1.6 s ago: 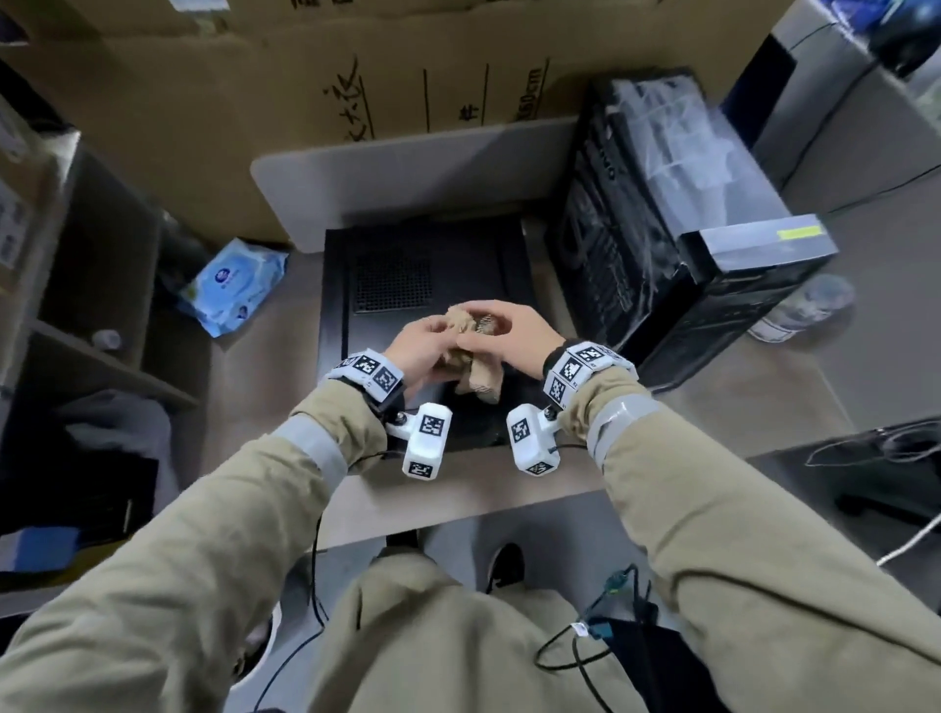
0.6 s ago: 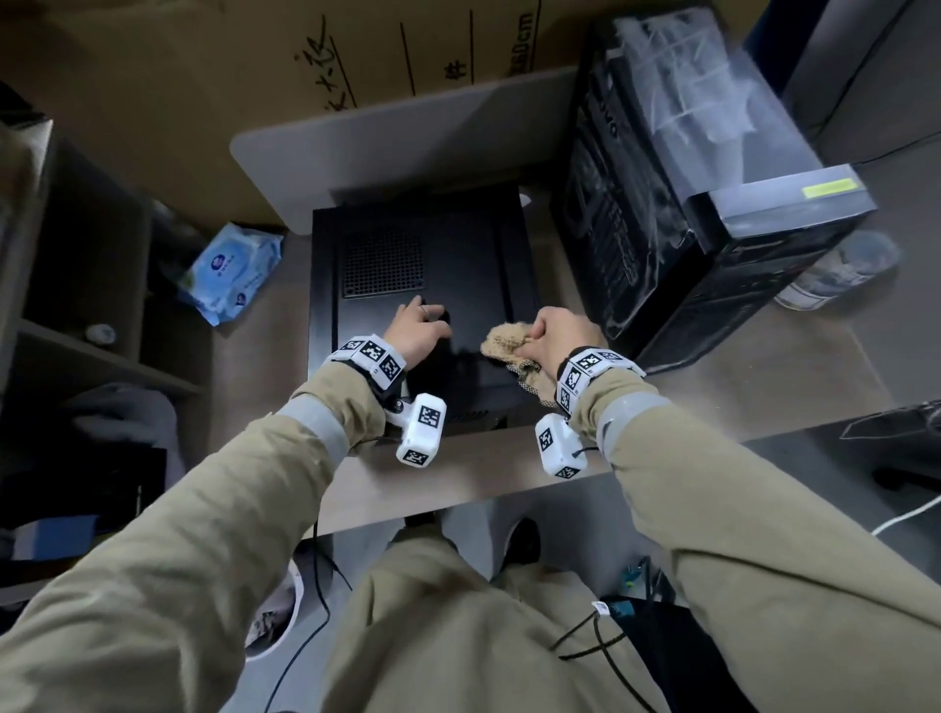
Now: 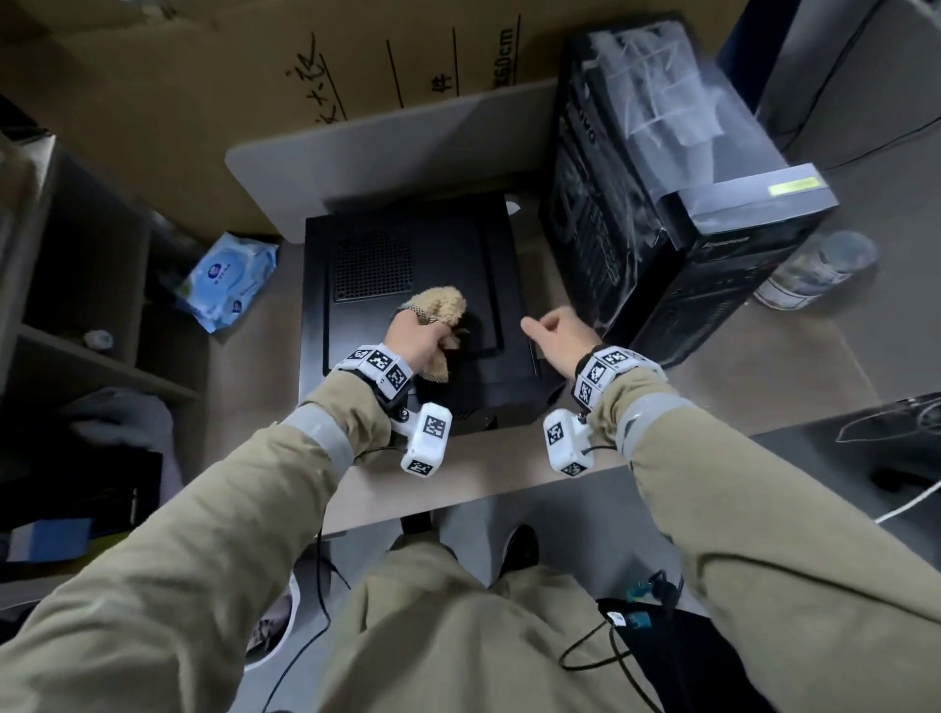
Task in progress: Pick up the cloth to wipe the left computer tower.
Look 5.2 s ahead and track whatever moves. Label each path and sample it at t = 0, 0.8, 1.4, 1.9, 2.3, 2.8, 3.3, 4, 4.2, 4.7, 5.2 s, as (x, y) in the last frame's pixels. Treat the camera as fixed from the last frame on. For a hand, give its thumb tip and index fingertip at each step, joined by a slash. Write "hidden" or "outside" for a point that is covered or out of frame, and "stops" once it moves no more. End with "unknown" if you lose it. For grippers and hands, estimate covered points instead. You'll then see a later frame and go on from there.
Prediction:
tan cloth: (437, 316) (392, 323) (299, 313) (144, 334) (57, 346) (97, 351) (105, 328) (205, 220) (226, 278) (231, 259) (252, 242)
black computer tower with front handle: (421, 306) (421, 306) (369, 287) (282, 300) (259, 320) (281, 321) (299, 304) stops
left hand: (449, 334)/(447, 345) (426, 352)/(389, 354) (355, 336)/(342, 353) (180, 340)/(222, 337) (94, 325)/(169, 326) (123, 334)/(173, 331) (134, 307)/(186, 313) (115, 193)/(156, 237) (201, 296)/(186, 276) (193, 311)/(184, 333) (150, 271)/(153, 268)
right hand: (525, 320)/(540, 329) (505, 349)/(539, 342) (390, 251)/(449, 259) (175, 290)/(210, 304) (119, 316)/(228, 340) (128, 328)/(242, 351) (147, 303)/(251, 325) (225, 221)/(240, 207) (268, 296)/(254, 286) (253, 269)/(232, 240) (284, 255)/(264, 216)

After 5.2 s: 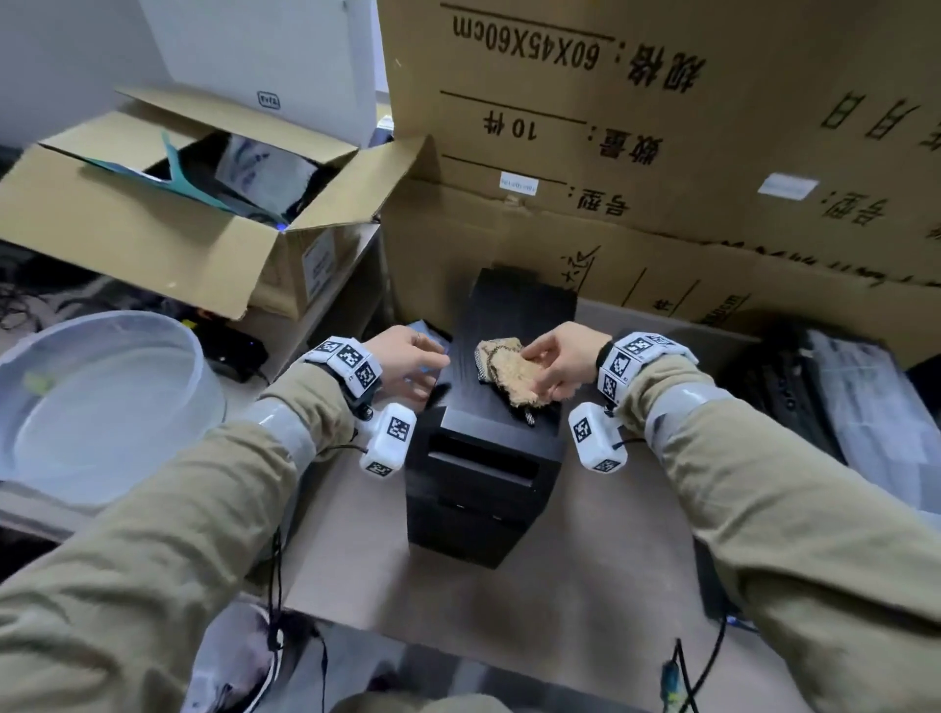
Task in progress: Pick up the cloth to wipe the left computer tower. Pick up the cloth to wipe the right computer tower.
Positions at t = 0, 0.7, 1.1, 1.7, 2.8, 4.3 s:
tan cloth: (510, 370) (490, 281) (464, 312) (511, 389) (636, 415) (938, 509)
black computer tower with front handle: (493, 419) (493, 419) (493, 419) (493, 419) (510, 415) (483, 382)
black computer tower with plastic film and yellow sticker: (845, 434) (845, 434) (845, 434) (845, 434) (845, 434) (850, 494)
left hand: (446, 365)/(445, 362) (466, 339)/(472, 328) (468, 340)/(465, 337) (489, 342)/(484, 335) (595, 429)/(526, 442) outside/(928, 509)
right hand: (536, 394)/(524, 355) (506, 288)/(498, 279) (484, 320)/(471, 306) (515, 403)/(526, 397) (641, 401)/(642, 409) outside

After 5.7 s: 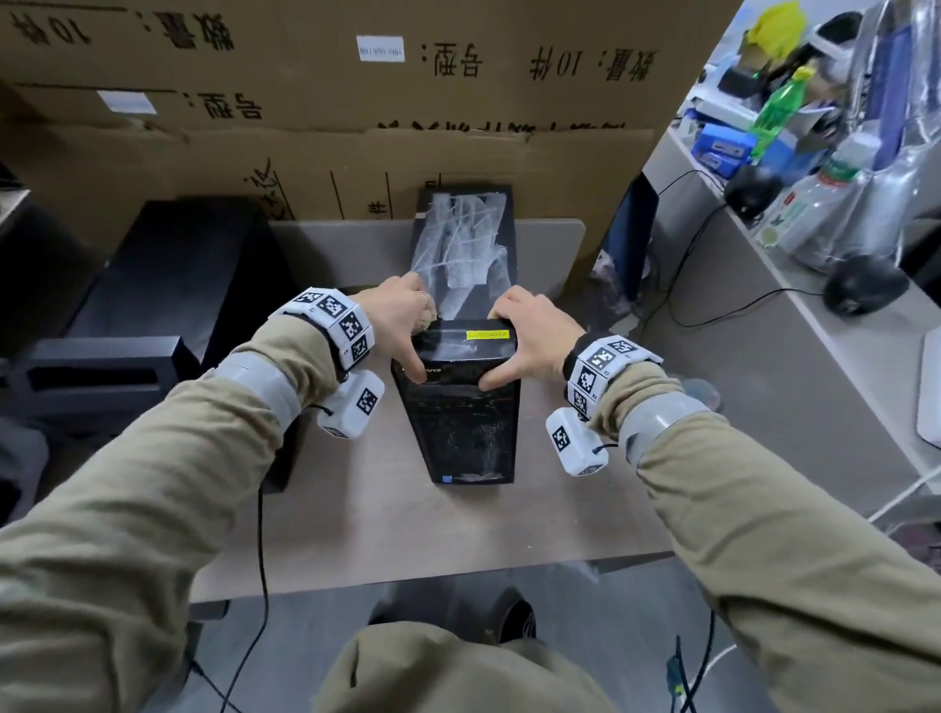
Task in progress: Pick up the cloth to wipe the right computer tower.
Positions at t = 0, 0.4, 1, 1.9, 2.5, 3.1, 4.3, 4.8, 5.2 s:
tan cloth: (426, 313) (429, 319) (424, 334) (417, 357) (457, 343) (433, 343) (460, 341) (403, 360) (463, 344)
black computer tower with plastic film and yellow sticker: (463, 335) (463, 348) (454, 354) (442, 349) stops
left hand: (425, 382)/(424, 322) (419, 389)/(425, 328) (434, 411)/(422, 340) (379, 314)/(404, 329) (384, 330)/(415, 338) (404, 304)/(429, 319) (423, 331)/(418, 348) (420, 311)/(425, 329) (416, 310)/(425, 348)
right hand: (479, 388)/(493, 331) (469, 404)/(490, 349) (480, 414)/(488, 349) (403, 363)/(404, 332) (473, 349)/(473, 340) (447, 345)/(452, 356) (470, 350)/(487, 324) (390, 368)/(408, 349) (474, 354)/(496, 330)

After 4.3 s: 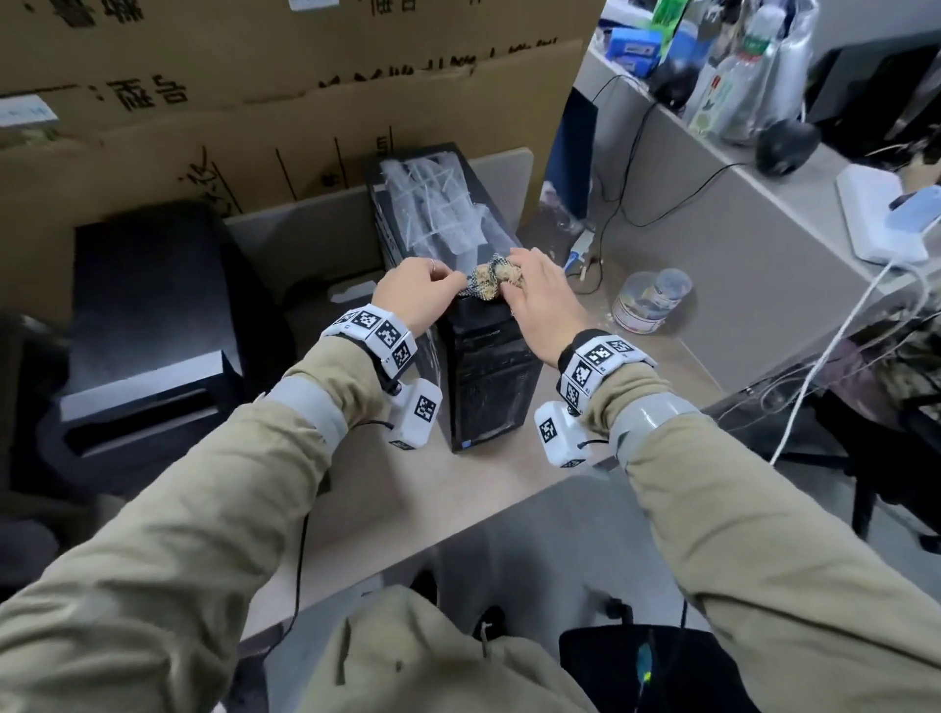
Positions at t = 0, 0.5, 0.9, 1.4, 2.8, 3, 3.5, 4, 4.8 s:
tan cloth: (493, 278) (453, 308) (500, 278) (488, 315) (551, 337) (486, 371) (548, 358) (480, 386) (500, 428)
left hand: (463, 275)/(458, 294) (456, 256)/(459, 274) (451, 257)/(467, 292) (456, 251)/(468, 278) (490, 304)/(481, 287) (485, 303)/(478, 287) (498, 315)/(487, 290) (500, 307)/(480, 284) (484, 303)/(477, 283)
right hand: (508, 282)/(511, 255) (448, 317)/(451, 297) (518, 283)/(525, 257) (505, 322)/(495, 283) (545, 343)/(571, 338) (472, 370)/(494, 362) (539, 364)/(555, 349) (484, 373)/(493, 380) (515, 403)/(523, 406)

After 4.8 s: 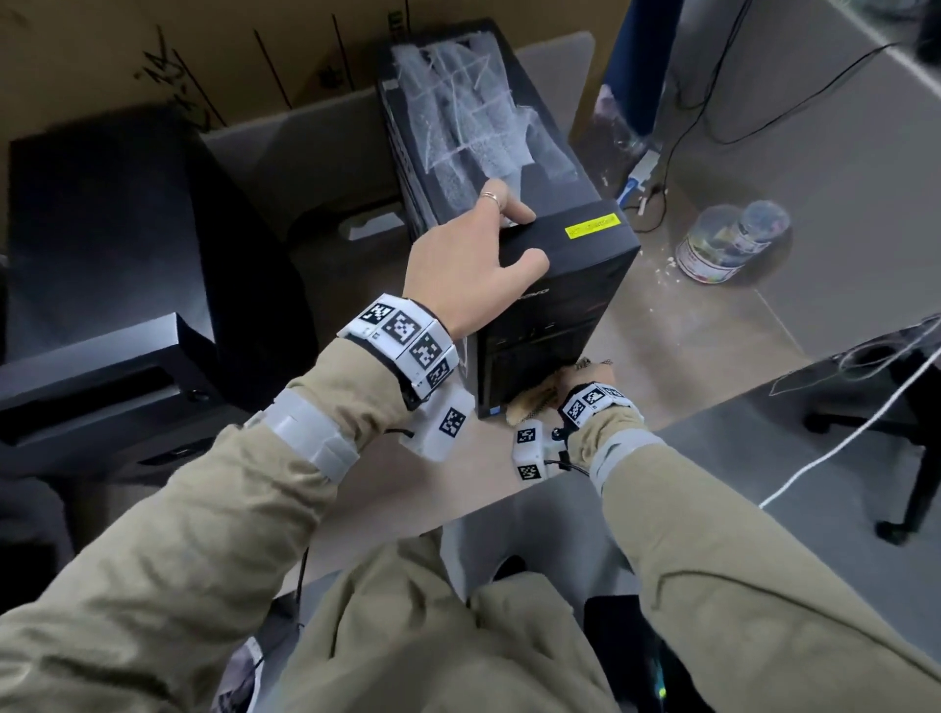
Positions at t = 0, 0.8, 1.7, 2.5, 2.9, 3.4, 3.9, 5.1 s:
tan cloth: (535, 398) (485, 427) (515, 415) (491, 422) (504, 417) (539, 402) (544, 345) (560, 339)
left hand: (531, 250)/(521, 220) (529, 247)/(518, 224) (533, 241)/(521, 221) (532, 240)/(518, 222) (529, 238)/(515, 223) (530, 223)/(514, 225) (543, 209)/(510, 228) (502, 217)/(532, 232)
right hand: (556, 370)/(564, 372) (506, 411)/(508, 414) (547, 393)/(537, 404) (508, 412)/(510, 407) (521, 406)/(526, 401) (560, 375)/(551, 385) (565, 336)/(573, 329) (571, 318)/(584, 319)

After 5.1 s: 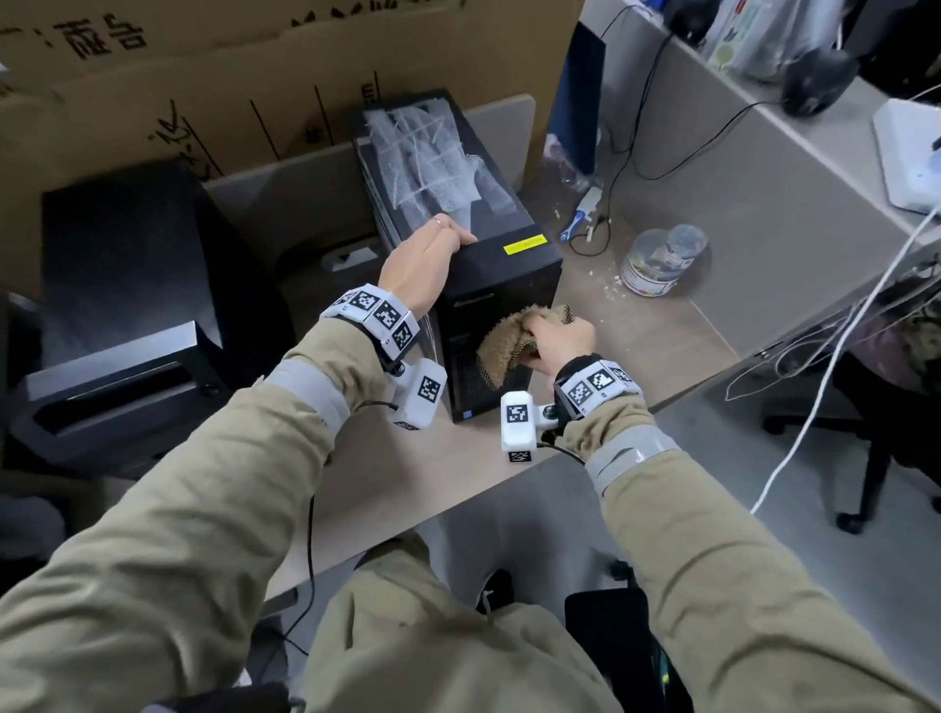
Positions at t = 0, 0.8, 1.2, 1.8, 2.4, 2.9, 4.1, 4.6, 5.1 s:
tan cloth: (513, 340) (469, 410) (485, 349) (471, 406) (460, 373) (472, 398) (504, 368) (515, 390) (520, 346)
left hand: (453, 239)/(478, 250) (451, 245)/(468, 245) (461, 247)/(470, 245) (461, 248)/(469, 246) (475, 247)/(472, 246) stops
right hand: (520, 321)/(532, 323) (483, 396)/(490, 403) (504, 330)/(512, 333) (480, 384)/(487, 389) (469, 354)/(474, 361) (482, 376)/(489, 379) (507, 355)/(513, 359) (517, 377)/(516, 382) (509, 344)/(518, 340)

